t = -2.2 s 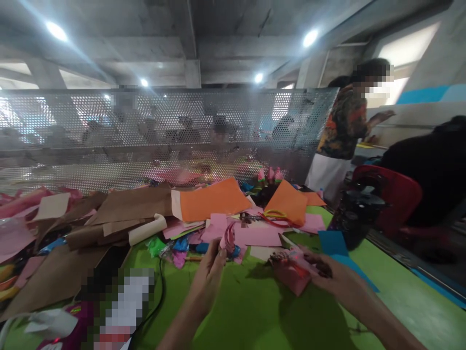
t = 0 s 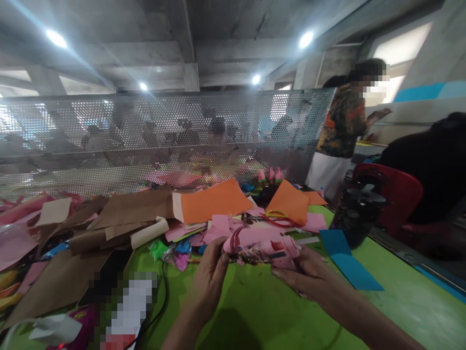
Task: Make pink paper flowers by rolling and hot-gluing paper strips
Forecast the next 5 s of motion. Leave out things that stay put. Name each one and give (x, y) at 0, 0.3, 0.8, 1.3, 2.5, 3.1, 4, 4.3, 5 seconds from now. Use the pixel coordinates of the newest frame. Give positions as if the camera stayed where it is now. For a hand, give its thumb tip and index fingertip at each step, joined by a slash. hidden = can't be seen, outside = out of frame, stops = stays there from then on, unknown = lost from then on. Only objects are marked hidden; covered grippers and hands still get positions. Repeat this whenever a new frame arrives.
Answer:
pink rolled paper flower: (232, 242) (232, 243) (232, 242) (233, 243) (229, 239) (224, 234) (226, 236) (228, 237) (231, 238)
pink hot glue gun: (275, 253) (274, 253) (276, 253) (276, 254) (280, 253) (294, 263) stops
left hand: (228, 250)/(233, 240) (228, 249)/(233, 240) (227, 250)/(232, 241) (228, 251)/(232, 240) (223, 247)/(227, 237) (218, 243)/(226, 242) (222, 245)/(227, 235) (221, 246)/(228, 237) (221, 248)/(226, 235)
right hand: (272, 266)/(283, 273) (271, 266)/(285, 276) (275, 264)/(287, 273) (274, 267)/(286, 276) (278, 264)/(294, 276) (298, 260)/(302, 259) (240, 255)/(226, 248) (238, 254)/(227, 251) (236, 253)/(229, 254)

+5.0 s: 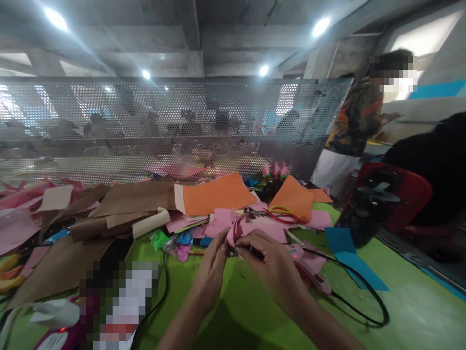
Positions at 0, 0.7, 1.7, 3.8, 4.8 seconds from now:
left hand: (225, 242)/(230, 229) (223, 240)/(233, 234) (224, 237)/(234, 239) unknown

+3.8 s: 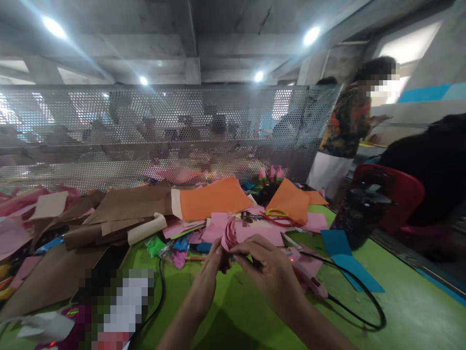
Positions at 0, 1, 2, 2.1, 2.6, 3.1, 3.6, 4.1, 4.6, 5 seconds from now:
pink rolled paper flower: (229, 235) (231, 237) (227, 236) (228, 237) (229, 241) (232, 239) (229, 244) stops
right hand: (240, 255)/(230, 253) (240, 255)/(233, 252) (237, 262)/(238, 247) (233, 265)/(233, 246) (230, 265)/(232, 258) (238, 265)/(238, 264) (240, 269)/(241, 267) stops

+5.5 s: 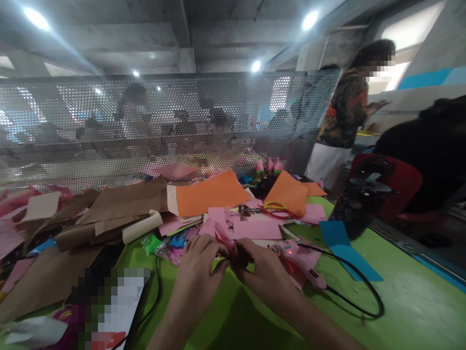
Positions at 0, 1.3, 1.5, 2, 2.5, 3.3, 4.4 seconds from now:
left hand: (222, 260)/(227, 258) (222, 258)/(227, 258) (222, 256)/(227, 256) (222, 251)/(217, 246) (240, 260)/(237, 238) (234, 253)/(230, 236) (237, 256)/(233, 245)
right hand: (237, 263)/(238, 262) (235, 261)/(239, 262) (236, 261)/(239, 261) (236, 256)/(240, 257) (236, 262)/(223, 246) (240, 257)/(228, 252) (244, 256)/(232, 252)

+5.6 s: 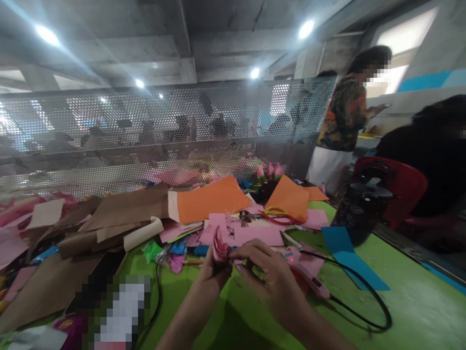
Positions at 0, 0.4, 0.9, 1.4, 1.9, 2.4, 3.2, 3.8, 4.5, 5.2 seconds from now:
pink rolled paper flower: (221, 247) (222, 247) (223, 248) (223, 248) (223, 249) (222, 248) (225, 252) (233, 258) (233, 257) (236, 260)
left hand: (236, 265)/(231, 251) (237, 265)/(231, 246) (238, 266)/(233, 250) (239, 269)/(234, 250) (238, 267)/(236, 249) (237, 265)/(233, 250) (238, 269)/(234, 248) (246, 273)/(242, 262) (246, 276)/(243, 255) (248, 280)/(246, 261)
right hand: (242, 264)/(229, 259) (242, 264)/(230, 260) (243, 266)/(233, 264) (243, 268)/(233, 264) (245, 263)/(236, 261) (244, 262)/(234, 261) (246, 261)/(236, 258) (244, 262)/(240, 265) (247, 264)/(242, 266) (246, 258)/(243, 263)

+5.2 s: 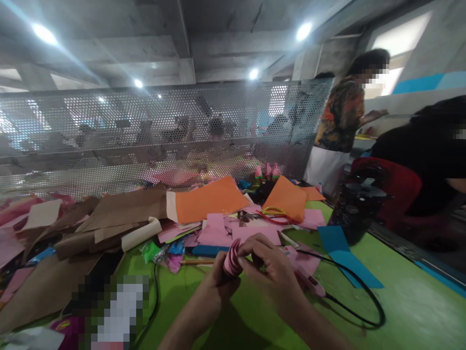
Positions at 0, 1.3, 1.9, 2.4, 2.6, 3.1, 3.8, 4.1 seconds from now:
pink rolled paper flower: (233, 260) (232, 257) (229, 255) (224, 252) (222, 250) stops
pink hot glue gun: (296, 265) (296, 265) (296, 265) (296, 265) (282, 264) (291, 264) (293, 260) (270, 268)
left hand: (245, 278)/(243, 260) (244, 275)/(243, 259) (242, 276)/(240, 251) (238, 272)/(233, 246) (234, 266)/(232, 244) (233, 262)/(233, 246) (229, 259)/(230, 248) (226, 260)/(229, 251)
right hand: (243, 257)/(240, 262) (240, 258)/(238, 266) (241, 256)/(236, 257) (251, 248)/(255, 262) (271, 251)/(270, 255) (301, 275)/(295, 249) (293, 270)/(290, 274) (276, 279)/(272, 274)

